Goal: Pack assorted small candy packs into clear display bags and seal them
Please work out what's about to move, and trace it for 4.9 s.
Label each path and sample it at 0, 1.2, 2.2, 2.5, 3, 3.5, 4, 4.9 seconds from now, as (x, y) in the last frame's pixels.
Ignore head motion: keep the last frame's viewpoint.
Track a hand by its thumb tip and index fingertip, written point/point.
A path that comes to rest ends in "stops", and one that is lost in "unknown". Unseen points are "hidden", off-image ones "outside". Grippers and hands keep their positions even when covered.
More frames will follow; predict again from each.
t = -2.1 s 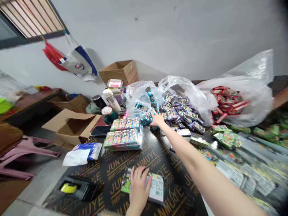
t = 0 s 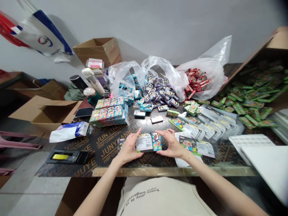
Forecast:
clear display bag with printed card: (137, 143) (129, 147) (141, 141) (140, 142) (132, 148) (132, 148) (138, 144) (135, 145)
purple candy pack: (157, 119) (155, 147) (157, 137) hidden hidden hidden hidden hidden
green candy pack: (173, 113) (173, 113) (173, 113) (173, 113) (151, 138) (155, 144) (158, 141) (157, 142)
left hand: (142, 152)/(141, 129) (152, 143)/(146, 127) (144, 149)/(140, 127) (143, 151)/(143, 130) (151, 134)/(153, 133) (153, 142)/(148, 127) (143, 153)/(144, 131) (153, 145)/(147, 129)
right hand: (158, 152)/(156, 133) (159, 153)/(154, 135) (160, 148)/(163, 126) (173, 118)/(177, 108) (157, 147)/(151, 139) (160, 154)/(155, 134) (163, 149)/(159, 131) (161, 150)/(157, 134)

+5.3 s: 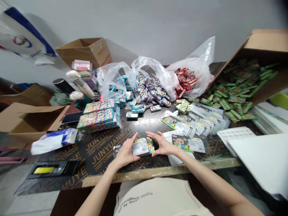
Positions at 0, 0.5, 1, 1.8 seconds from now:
clear display bag with printed card: (134, 148) (135, 147) (133, 149) (128, 155)
red candy pack: hidden hidden (174, 94) (146, 137)
right hand: (152, 155)/(148, 133) (174, 105)/(177, 101) (170, 97)/(175, 91) (151, 147)/(149, 125)

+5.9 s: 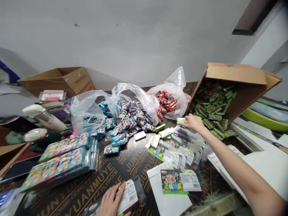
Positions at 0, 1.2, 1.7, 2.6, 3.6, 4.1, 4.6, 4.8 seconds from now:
clear display bag with printed card: (122, 201) outside outside (111, 215) outside outside outside outside
green candy pack: (181, 121) outside (128, 209) (136, 201) (133, 212) outside (127, 202) hidden
left hand: (124, 209)/(125, 185) outside/(128, 205) (122, 209)/(132, 200) outside/(116, 186) outside/(110, 190) outside/(101, 192) outside/(89, 198) outside/(101, 202)
right hand: (181, 124)/(184, 120) outside/(117, 201) outside/(130, 186) outside/(133, 182) outside/(123, 194) outside/(123, 205) (125, 191)/(126, 173) (120, 198)/(117, 190)

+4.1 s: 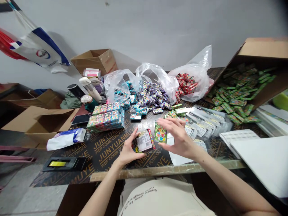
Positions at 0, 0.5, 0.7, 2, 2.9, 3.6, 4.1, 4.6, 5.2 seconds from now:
clear display bag with printed card: (140, 142) (131, 141) (133, 143) (139, 141) (127, 144) (131, 145) (134, 139) (135, 138) (129, 156)
purple candy pack: hidden hidden hidden (132, 137) hidden hidden hidden (139, 137) hidden
green candy pack: hidden hidden hidden (146, 136) hidden hidden hidden (148, 136) (145, 117)
red candy pack: (151, 139) hidden hidden (158, 134) (155, 134) (157, 117) stops
green candy pack: (160, 133) (151, 139) hidden hidden hidden hidden (152, 134) stops
left hand: (145, 153)/(137, 128) (136, 146)/(130, 129) (138, 147)/(138, 132) (135, 146)/(120, 148) (123, 152)/(120, 140) (126, 151)/(126, 138) (129, 143)/(134, 128) (125, 142)/(125, 140) (124, 152)/(122, 153)
right hand: (162, 141)/(157, 123) (151, 132)/(150, 126) (148, 135)/(144, 133) (159, 139)/(158, 139) (157, 131)/(157, 130) (147, 141)/(146, 145) (150, 137)/(146, 137) (151, 147)/(144, 144) (157, 119)/(156, 115)

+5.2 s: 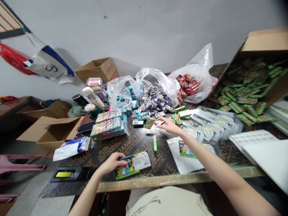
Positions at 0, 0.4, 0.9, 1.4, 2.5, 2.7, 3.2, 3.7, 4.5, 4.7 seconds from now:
clear display bag with printed card: (133, 165) (134, 163) (135, 158) (135, 157) (137, 157) (138, 150) (158, 152) (160, 155) (163, 156) (163, 156)
red candy pack: (159, 122) (159, 123) (156, 153) hidden hidden hidden hidden hidden hidden hidden
green candy pack: (155, 143) (155, 143) (155, 143) (155, 143) (153, 154) (151, 139) (155, 136) (158, 138) hidden hidden
left hand: (126, 161)/(125, 162) (147, 171)/(146, 148) (148, 164)/(143, 141) (147, 162)/(140, 140) (141, 167)/(141, 143) (146, 157)/(140, 136) (149, 138)/(153, 139) (155, 138)/(155, 138) (160, 142)/(160, 144) (158, 141)/(163, 140)
right hand: (159, 125)/(158, 120) (159, 128)/(160, 118) (163, 160)/(149, 146) (157, 149)/(153, 133) (156, 165)/(148, 144) (154, 150)/(156, 129) (160, 130)/(162, 123) (163, 136)/(161, 135) (170, 139)/(164, 140) (176, 134)/(172, 130)

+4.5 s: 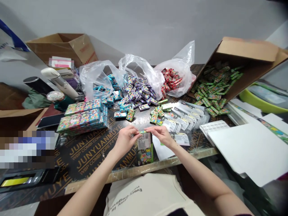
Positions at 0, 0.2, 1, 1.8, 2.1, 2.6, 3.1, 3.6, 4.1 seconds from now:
clear display bag with printed card: (144, 148) (144, 148) (144, 147) (143, 148) (144, 148) (143, 149) (142, 149) (120, 151) (122, 144)
left hand: (142, 134)/(142, 136) (140, 134)/(145, 132) (138, 132)/(143, 131) (138, 133)/(140, 133) (139, 134)/(140, 135) (138, 135)/(139, 137) (140, 134)/(139, 133) (128, 158)/(131, 143) (126, 135)/(127, 123)
right hand: (152, 130)/(146, 132) (157, 125)/(154, 122) (153, 131)/(155, 130) (154, 131)/(155, 131) (155, 123)/(158, 124) (142, 128)/(139, 120) (141, 127)/(140, 118) (154, 130)/(155, 131) (154, 133)/(154, 132)

